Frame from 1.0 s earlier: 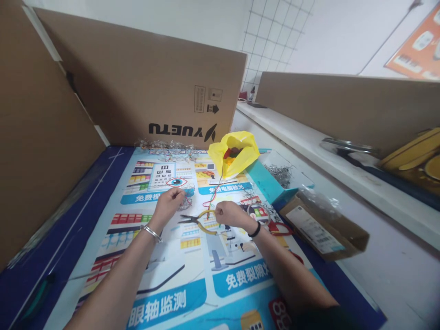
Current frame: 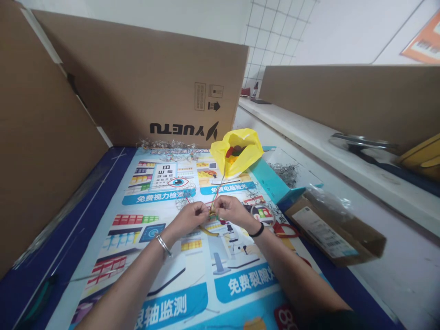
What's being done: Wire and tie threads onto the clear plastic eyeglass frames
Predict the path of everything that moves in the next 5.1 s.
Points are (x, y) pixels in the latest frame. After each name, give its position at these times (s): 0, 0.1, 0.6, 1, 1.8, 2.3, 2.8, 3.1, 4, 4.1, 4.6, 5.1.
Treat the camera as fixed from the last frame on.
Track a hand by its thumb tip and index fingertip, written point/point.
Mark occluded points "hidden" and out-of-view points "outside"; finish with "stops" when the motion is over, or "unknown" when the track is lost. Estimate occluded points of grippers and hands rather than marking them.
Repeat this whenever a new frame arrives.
colored thread strand: (214, 202) (215, 201) (215, 200) (213, 200) (211, 210) (211, 210) (211, 210) (211, 210) hidden hidden hidden hidden
left hand: (209, 215)/(206, 218) (209, 221)/(206, 224) (206, 215)/(213, 218) (212, 227)/(222, 230) (188, 205)/(187, 207) (189, 203)/(188, 202) (182, 202)/(186, 205) (180, 195)/(180, 198) (180, 194)/(179, 199) stops
right hand: (217, 213)/(217, 212) (218, 208)/(220, 208) (217, 209)/(217, 207) (220, 200)/(217, 200) (204, 191)/(200, 191) (201, 191)/(197, 191) (203, 192)/(198, 192) (202, 192)/(197, 192) (186, 204)/(188, 199) (188, 203)/(188, 199) (183, 205)/(189, 194) (194, 205)/(190, 194)

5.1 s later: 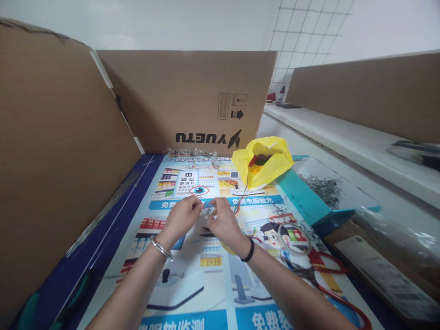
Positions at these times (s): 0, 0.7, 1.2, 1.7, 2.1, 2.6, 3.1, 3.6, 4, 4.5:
clear plastic frame with red thread: (207, 211) (204, 208) (203, 208) (205, 207) (205, 207) (205, 206) (206, 207) (206, 204) stops
left hand: (202, 205)/(198, 212) (199, 202)/(195, 209) (198, 203)/(195, 208) (198, 205)/(203, 207) (196, 213)/(203, 204) (188, 210)/(205, 199) (200, 212)/(205, 203) (198, 209)/(202, 208) (199, 208)/(201, 206) (195, 206)/(205, 199)
right hand: (214, 218)/(211, 205) (211, 212)/(207, 211) (212, 214)/(210, 214) (214, 211)/(212, 214) (215, 210)/(212, 211) (214, 206)/(212, 209) stops

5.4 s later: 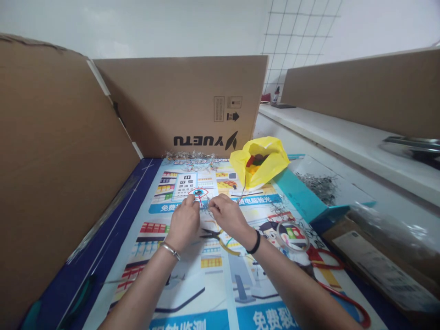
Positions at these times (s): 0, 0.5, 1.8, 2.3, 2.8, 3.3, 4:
left hand: (194, 210)/(198, 210) (194, 203)/(198, 206) (198, 214)/(203, 210) (198, 214)/(205, 209) (200, 216)/(207, 209) (204, 213)/(205, 205) (203, 206)/(198, 203)
right hand: (213, 208)/(210, 210) (216, 205)/(212, 207) (221, 204)/(218, 207) (218, 207)/(213, 207) (213, 211)/(210, 209) stops

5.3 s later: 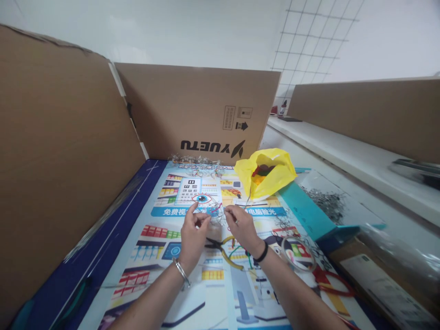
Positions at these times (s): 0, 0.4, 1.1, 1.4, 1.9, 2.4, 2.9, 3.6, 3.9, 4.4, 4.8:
left hand: (208, 217)/(197, 203) (209, 217)/(204, 210) (207, 218)/(211, 215) (207, 218)/(212, 215) (201, 214)/(197, 201) (199, 210)/(198, 203) (202, 212)/(201, 207) (206, 217)/(213, 210) (206, 219)/(214, 216) stops

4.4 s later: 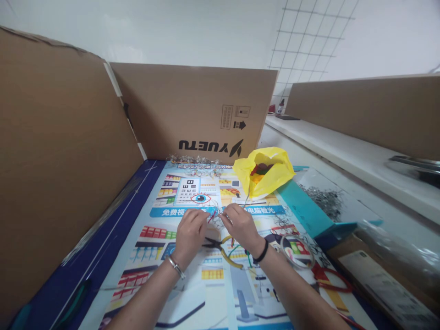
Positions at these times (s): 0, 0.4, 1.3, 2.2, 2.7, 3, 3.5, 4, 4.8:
left hand: (205, 218)/(212, 216) (205, 219)/(212, 217) (205, 219)/(212, 218) (205, 219)/(210, 217) (205, 217)/(208, 215) (204, 216)/(207, 210) (206, 220)/(211, 218) (204, 215)/(207, 214) (201, 213)/(202, 210)

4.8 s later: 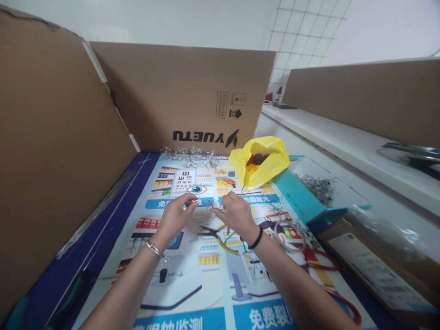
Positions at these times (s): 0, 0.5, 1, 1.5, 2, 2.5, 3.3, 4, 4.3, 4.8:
clear plastic frame with red thread: (206, 207) (204, 209) (202, 207) (207, 206) (212, 204) (214, 208) (208, 208) (204, 204) (200, 198) (198, 197)
left hand: (197, 203)/(197, 200) (195, 204)/(194, 199) (193, 203)/(192, 201) (200, 206)/(200, 206) (207, 213)/(212, 212) (210, 217)/(213, 206) (204, 213)/(206, 211) (199, 211)/(200, 209) (197, 209)/(197, 207) (193, 207)/(192, 206)
right hand: (214, 210)/(224, 207) (214, 206)/(224, 204) (214, 206)/(223, 203) (213, 201)/(219, 201) (219, 196)/(220, 200) (217, 210)/(215, 209) (213, 213)/(206, 215) (220, 202)/(216, 202) (238, 205)/(234, 209) (237, 215)/(234, 218)

